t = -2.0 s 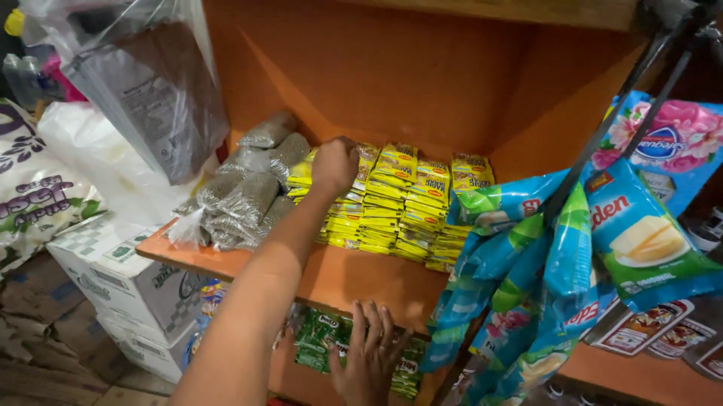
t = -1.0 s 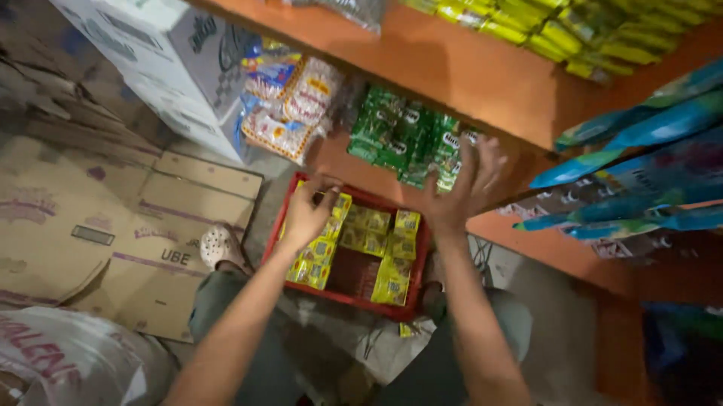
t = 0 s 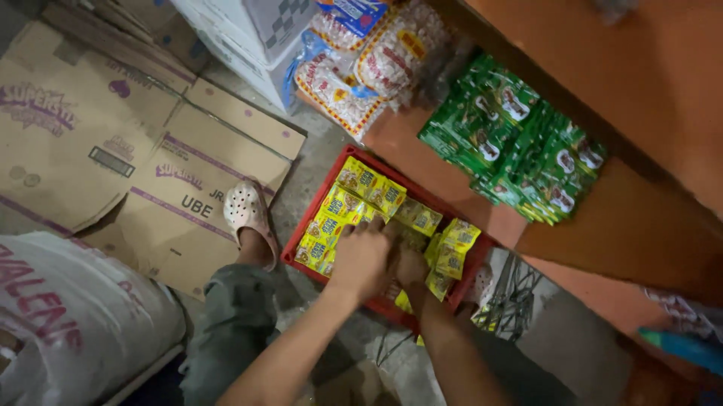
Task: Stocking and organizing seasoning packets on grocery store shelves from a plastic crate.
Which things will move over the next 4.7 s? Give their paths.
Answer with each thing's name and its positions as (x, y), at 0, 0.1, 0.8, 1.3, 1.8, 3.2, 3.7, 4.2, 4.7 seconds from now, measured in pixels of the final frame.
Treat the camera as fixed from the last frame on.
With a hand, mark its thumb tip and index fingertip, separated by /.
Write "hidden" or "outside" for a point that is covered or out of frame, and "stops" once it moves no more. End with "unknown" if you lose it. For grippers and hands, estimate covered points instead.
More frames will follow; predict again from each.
yellow Magic Sarap sachet strip: (404, 250) (403, 251) (480, 286) (467, 324) (464, 264) (466, 245) (461, 258) (415, 249) (405, 275)
left hand: (393, 257)/(391, 235) (394, 252)/(390, 231) (428, 274)/(450, 255) (409, 310)/(442, 290) (415, 225)/(418, 223) (418, 231)/(435, 240) (425, 230)/(448, 229) (409, 232)/(417, 236) (411, 299)/(425, 286)
right hand: (381, 251)/(396, 237) (383, 257)/(400, 242) (477, 320)/(504, 295) (446, 331)/(479, 312) (448, 320)/(490, 281) (529, 266)/(522, 242) (511, 268)/(498, 255) (457, 242)/(469, 231) (416, 280)/(418, 264)

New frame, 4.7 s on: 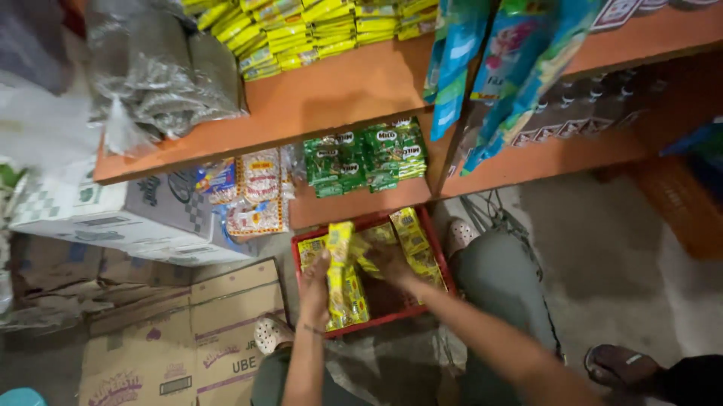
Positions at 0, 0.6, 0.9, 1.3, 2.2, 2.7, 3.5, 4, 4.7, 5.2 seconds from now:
yellow Magic Sarap sachet strip: (340, 254) (367, 292) (372, 311) (371, 308) (369, 349) (351, 351) (346, 336) (357, 282) (300, 247) (159, 16)
left hand: (324, 255)/(338, 245) (357, 298)/(339, 287) (362, 319)/(335, 289) (360, 332)/(325, 300) (315, 333)/(326, 307) (344, 333)/(315, 315) (334, 319)/(306, 287) (330, 308)/(350, 314) (316, 289)/(279, 258) (160, 47)/outside
right hand: (366, 255)/(364, 247) (397, 279)/(386, 271) (387, 312)/(373, 283) (382, 294)/(370, 267) (379, 330)/(362, 319) (367, 350)/(363, 311) (354, 319)/(347, 275) (364, 263)/(360, 230) (328, 240)/(325, 207) (279, 71)/(277, 73)

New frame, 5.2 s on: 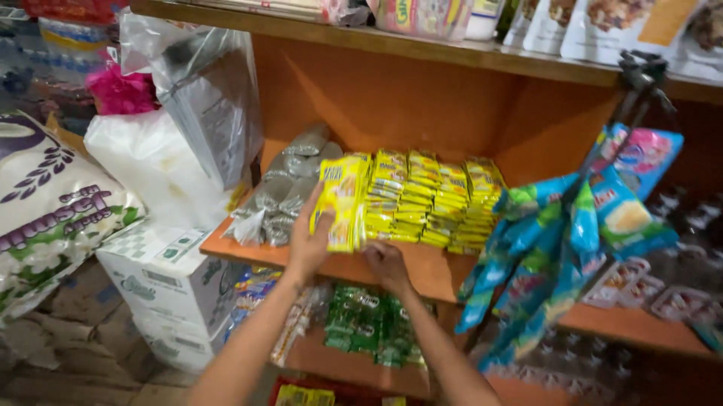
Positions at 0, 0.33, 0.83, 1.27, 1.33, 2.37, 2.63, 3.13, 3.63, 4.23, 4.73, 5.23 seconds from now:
yellow Magic Sarap sachet strip: (342, 203) (356, 150) (356, 164) (355, 186) (355, 186) hidden hidden hidden hidden hidden hidden hidden
yellow Magic Sarap sachet strip: hidden hidden hidden hidden hidden outside outside outside outside outside (360, 397) outside
left hand: (329, 213)/(321, 186) (346, 148)/(341, 135) (354, 158)/(348, 155) (338, 230)/(334, 221) (336, 265)/(334, 256) outside outside outside outside outside/(338, 400) outside outside/(328, 402)
right hand: (368, 247)/(364, 247) (358, 256)/(359, 256) (354, 260)/(355, 261) (371, 267)/(371, 270) (367, 270)/(370, 272) outside outside outside outside outside (385, 376)/(388, 346) outside

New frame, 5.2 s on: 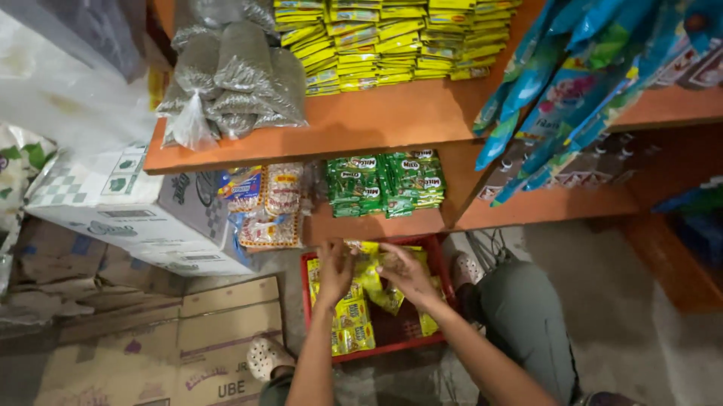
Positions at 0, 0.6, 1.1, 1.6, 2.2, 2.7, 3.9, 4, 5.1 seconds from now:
yellow Magic Sarap sachet strip: (373, 271) (374, 258) (395, 242) (389, 265) (364, 269) (355, 265) (370, 246) (378, 235) (356, 280)
left hand: (354, 251)/(348, 246) (341, 252)/(351, 235) (356, 259)/(383, 288) (361, 266)/(363, 245) (351, 253)/(355, 247) (334, 254)/(339, 242) (361, 259)/(358, 247) (355, 258)/(346, 246) (308, 249)/(346, 240)
right hand: (378, 269)/(380, 246) (376, 252)/(375, 245) (405, 233)/(398, 224) (407, 255)/(398, 245) (368, 274)/(381, 258) (355, 276)/(368, 246) (383, 247)/(376, 244) (392, 233)/(384, 235) (367, 268)/(367, 266)

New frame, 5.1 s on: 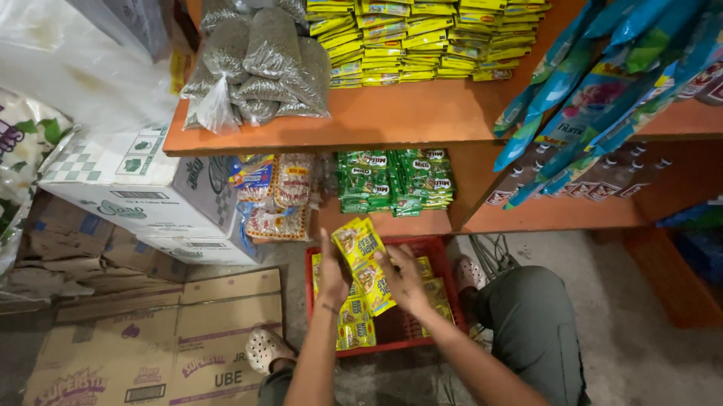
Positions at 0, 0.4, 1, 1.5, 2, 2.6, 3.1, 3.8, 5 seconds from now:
yellow Magic Sarap sachet strip: (366, 265) (365, 265) (375, 254) (389, 244) (412, 224) (378, 258) (362, 249) (372, 256) (424, 175)
left hand: (320, 232)/(358, 226) (359, 237)/(344, 231) (373, 249)/(370, 235) (359, 238)/(355, 219) (363, 240)/(386, 261) (355, 240)/(355, 232) (370, 246)/(353, 233) (370, 242)/(342, 222) (415, 176)/(409, 150)
right hand: (377, 254)/(377, 253) (375, 258)/(381, 249) (370, 267)/(395, 226) (388, 252)/(393, 241) (416, 226)/(411, 218) (381, 257)/(378, 250) (367, 268)/(401, 220) (374, 258)/(380, 238) (479, 115)/(545, 89)

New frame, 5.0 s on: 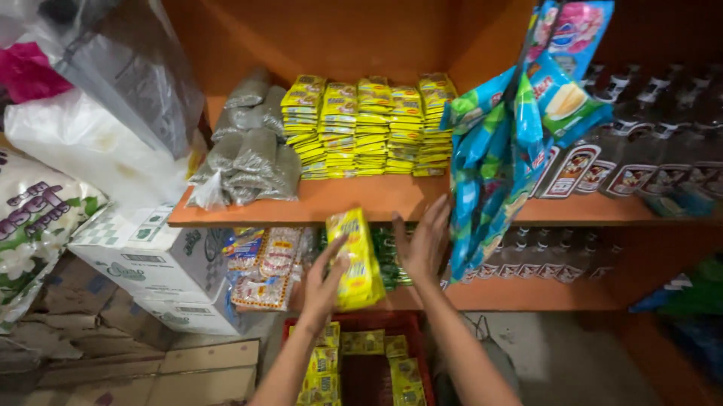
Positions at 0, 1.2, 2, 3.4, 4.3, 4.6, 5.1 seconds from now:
yellow Magic Sarap sachet strip: (354, 259) (433, 185) (429, 198) stops
yellow Magic Sarap sachet strip: (364, 343) (364, 343) (364, 343) (357, 338) (336, 305) (325, 307) (294, 311)
left hand: (346, 260)/(344, 239) (433, 189)/(424, 167) (393, 217)/(385, 201) (329, 397)/(326, 387) (313, 319)/(315, 312) (320, 324)/(319, 315) (281, 318)/(288, 314)
right hand: (395, 213)/(446, 194) (437, 216)/(445, 201) (396, 276)/(421, 248) (362, 366)/(366, 343) (338, 312)/(343, 287) (326, 318)/(332, 290) (309, 336)/(321, 299)

